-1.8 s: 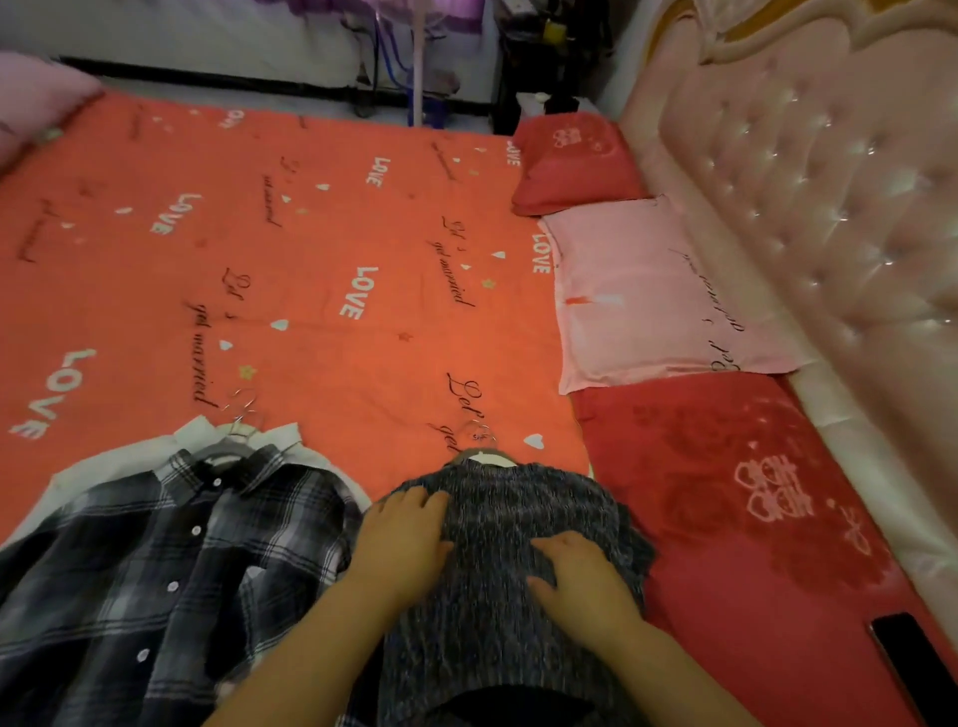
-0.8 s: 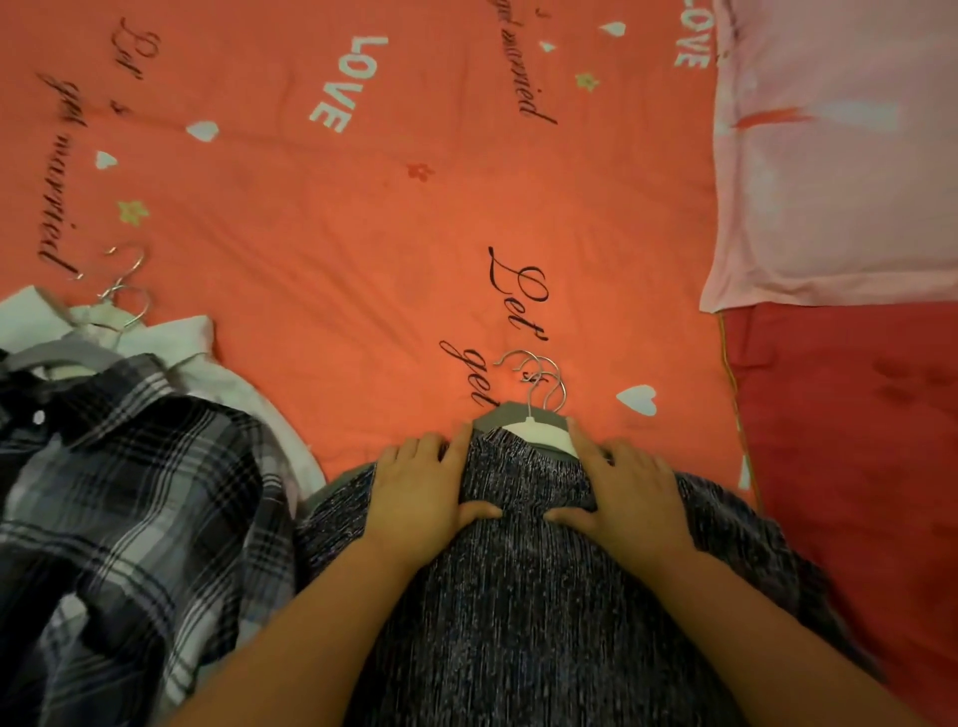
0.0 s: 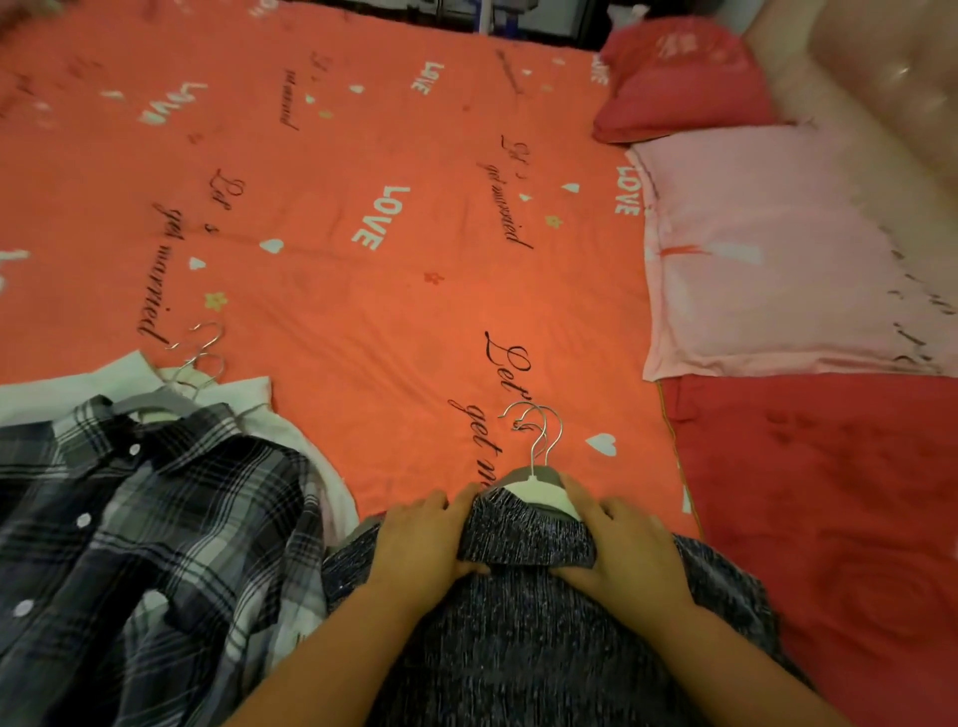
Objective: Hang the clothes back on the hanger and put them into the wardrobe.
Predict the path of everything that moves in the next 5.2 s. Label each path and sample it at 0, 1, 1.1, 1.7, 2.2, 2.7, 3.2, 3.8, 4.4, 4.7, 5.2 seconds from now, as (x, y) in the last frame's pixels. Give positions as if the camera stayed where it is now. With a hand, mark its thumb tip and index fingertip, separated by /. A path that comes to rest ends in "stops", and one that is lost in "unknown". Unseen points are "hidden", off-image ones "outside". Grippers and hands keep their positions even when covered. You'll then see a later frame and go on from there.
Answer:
stack of clothes on hangers with dark gray shirt on top: (524, 630) (529, 661) (533, 657) hidden hidden hidden hidden hidden hidden outside outside
left hand: (494, 558)/(476, 465) (495, 581)/(482, 467) (507, 581)/(494, 454) unknown
right hand: (544, 562)/(564, 461) (551, 607)/(591, 486) (568, 614)/(601, 469) unknown

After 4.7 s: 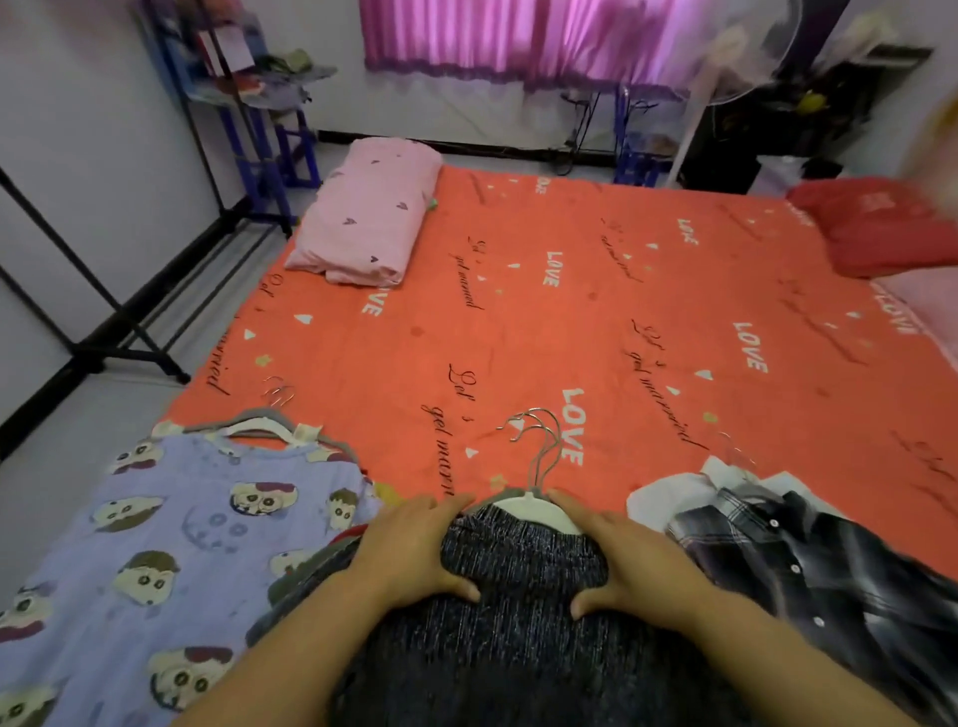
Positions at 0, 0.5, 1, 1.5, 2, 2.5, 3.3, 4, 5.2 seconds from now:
stack of clothes on hangers with dark gray shirt on top: (524, 630) (513, 564) (516, 571) (476, 543) (476, 543) (476, 543) (476, 543) hidden hidden
lavender cartoon-print nightshirt on white hanger: (172, 562) (172, 562) (172, 562) (172, 562) (172, 562) (172, 562) (155, 499) outside hidden
left hand: (486, 596)/(473, 487) (509, 524)/(481, 464) (507, 531)/(482, 469) (408, 552)/(400, 518) (221, 530)/(224, 492) (207, 492)/(198, 450) (159, 415)/(158, 383) unknown
right hand: (559, 617)/(551, 487) (520, 512)/(530, 477) (521, 512)/(530, 478) (500, 546)/(506, 512) (310, 534)/(326, 506) (265, 471)/(274, 452) (203, 416)/(203, 404) outside unknown

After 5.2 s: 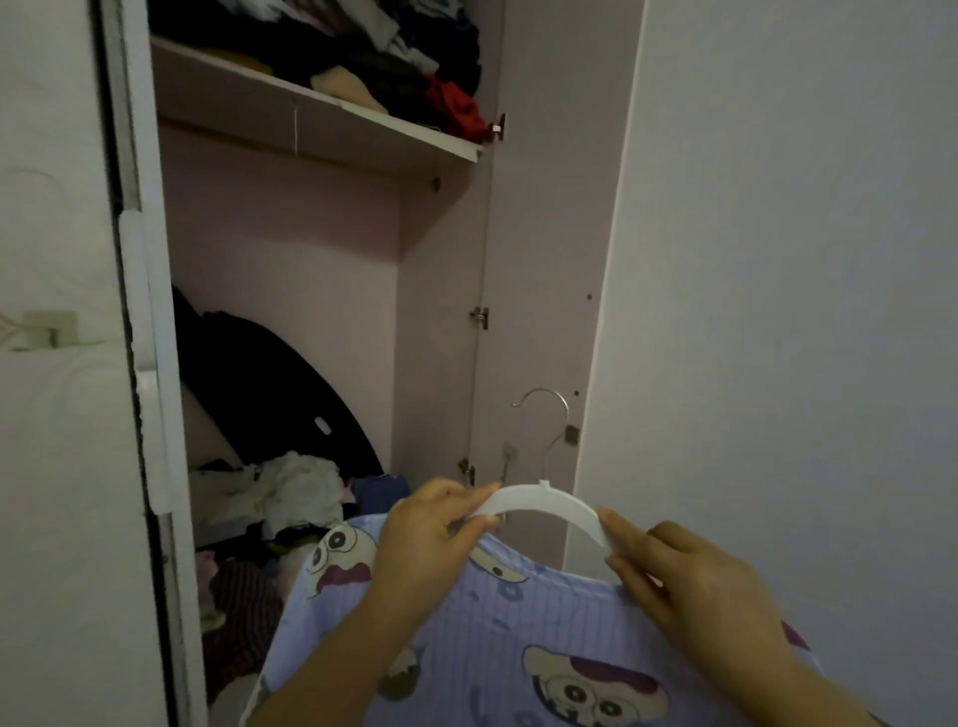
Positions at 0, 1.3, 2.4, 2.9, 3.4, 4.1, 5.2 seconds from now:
lavender cartoon-print nightshirt on white hanger: (516, 652) (434, 332) (427, 270) (434, 286) (427, 328) stops
left hand: (487, 517)/(489, 473) (401, 282)/(399, 261) (386, 259)/(384, 240) (386, 267)/(382, 247) (392, 334)/(386, 317) (510, 473)/(509, 451) unknown
right hand: (618, 594)/(601, 528) (439, 275)/(433, 262) (442, 212)/(439, 211) (430, 243)/(428, 233) (428, 346)/(425, 331) (553, 484)/(561, 459) unknown

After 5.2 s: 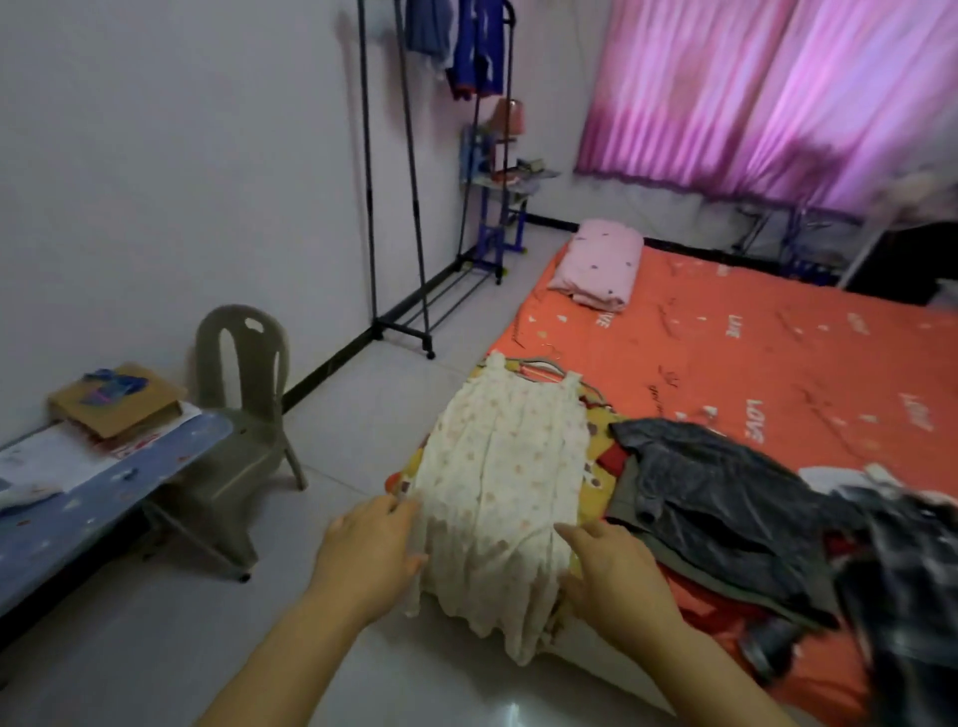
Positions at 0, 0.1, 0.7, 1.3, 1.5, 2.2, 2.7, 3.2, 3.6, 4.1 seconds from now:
white floral sleeveless dress on gray hanger: (501, 487) (501, 487) (501, 487) (501, 487) (501, 487) (529, 471) (499, 401) (282, 441) outside hidden
left hand: (432, 544)/(424, 491) (493, 506)/(484, 458) (520, 398)/(516, 373) (519, 352)/(515, 340) (524, 352)/(520, 342) (517, 360)/(513, 351) (478, 293)/(473, 273) (142, 299)/(134, 284) unknown
right hand: (552, 564)/(545, 507) (591, 537)/(587, 486) (587, 422)/(588, 400) (558, 367)/(558, 359) (557, 365)/(557, 362) (560, 353)/(560, 347) (510, 283)/(502, 274) (244, 281)/(216, 250) outside unknown

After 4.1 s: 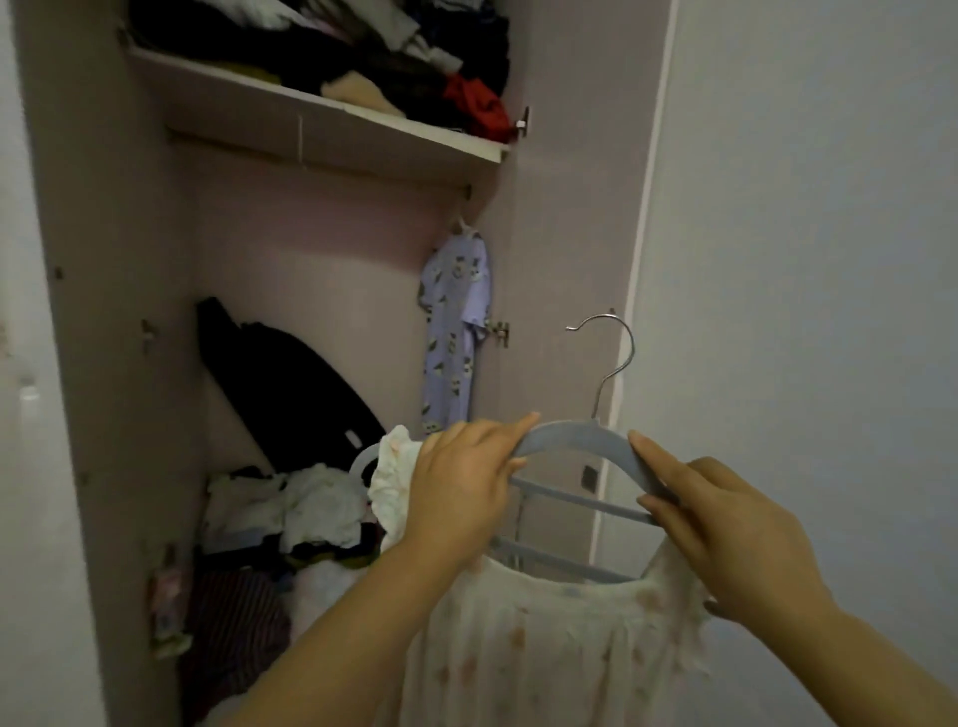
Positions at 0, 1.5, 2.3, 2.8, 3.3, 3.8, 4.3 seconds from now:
white floral sleeveless dress on gray hanger: (546, 652) (428, 343) (443, 294) (437, 313) (432, 359) stops
left hand: (522, 452)/(533, 411) (397, 261)/(398, 247) (391, 257)/(393, 241) (394, 267)/(396, 251) (399, 336)/(399, 320) (428, 447)/(428, 443) (520, 644)/(548, 616)
right hand: (640, 503)/(621, 430) (440, 254)/(434, 238) (443, 213)/(442, 213) (436, 242)/(432, 226) (438, 352)/(434, 337) (482, 473)/(491, 456) outside/(622, 723)

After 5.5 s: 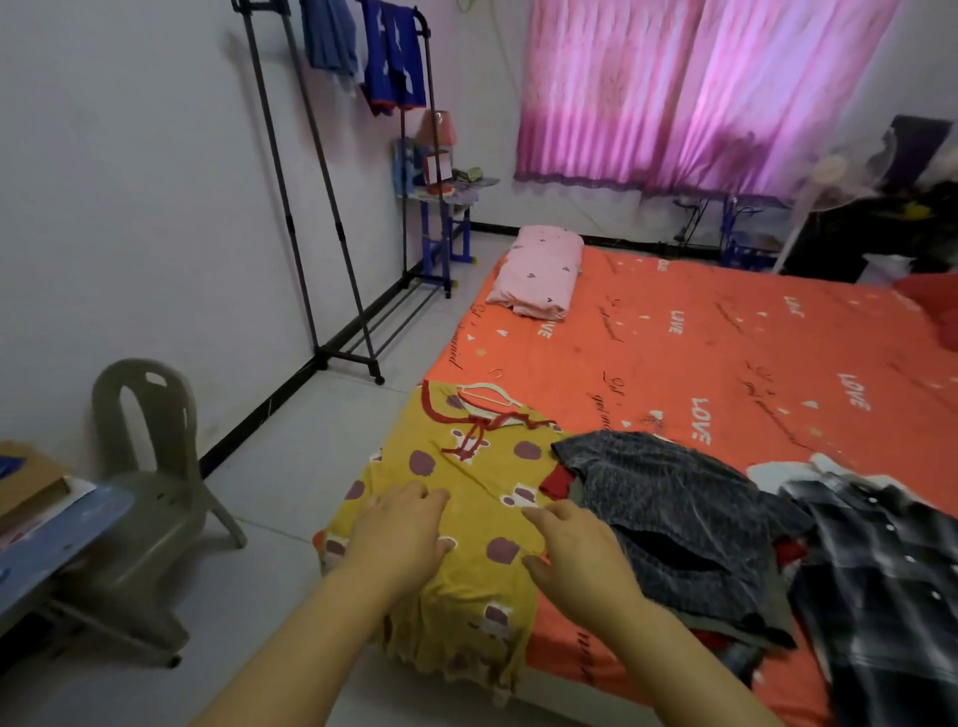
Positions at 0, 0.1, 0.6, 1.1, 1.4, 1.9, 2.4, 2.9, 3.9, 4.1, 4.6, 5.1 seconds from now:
yellow red-trimmed nightdress on white hanger: (457, 532) (457, 532) (457, 532) (457, 532) (457, 532) (486, 515) (449, 455) (207, 500) hidden hidden hidden hidden
left hand: (460, 524)/(452, 473) (460, 488)/(455, 446) (447, 391)/(446, 368) (459, 377)/(459, 367) (464, 394)/(465, 387) (451, 405)/(453, 396) (396, 329)/(387, 306) outside unknown
right hand: (521, 543)/(518, 494) (514, 508)/(514, 464) (493, 413)/(497, 389) (493, 385)/(494, 379) (498, 394)/(496, 387) (499, 385)/(492, 372) (437, 342)/(420, 323) (42, 361)/outside unknown

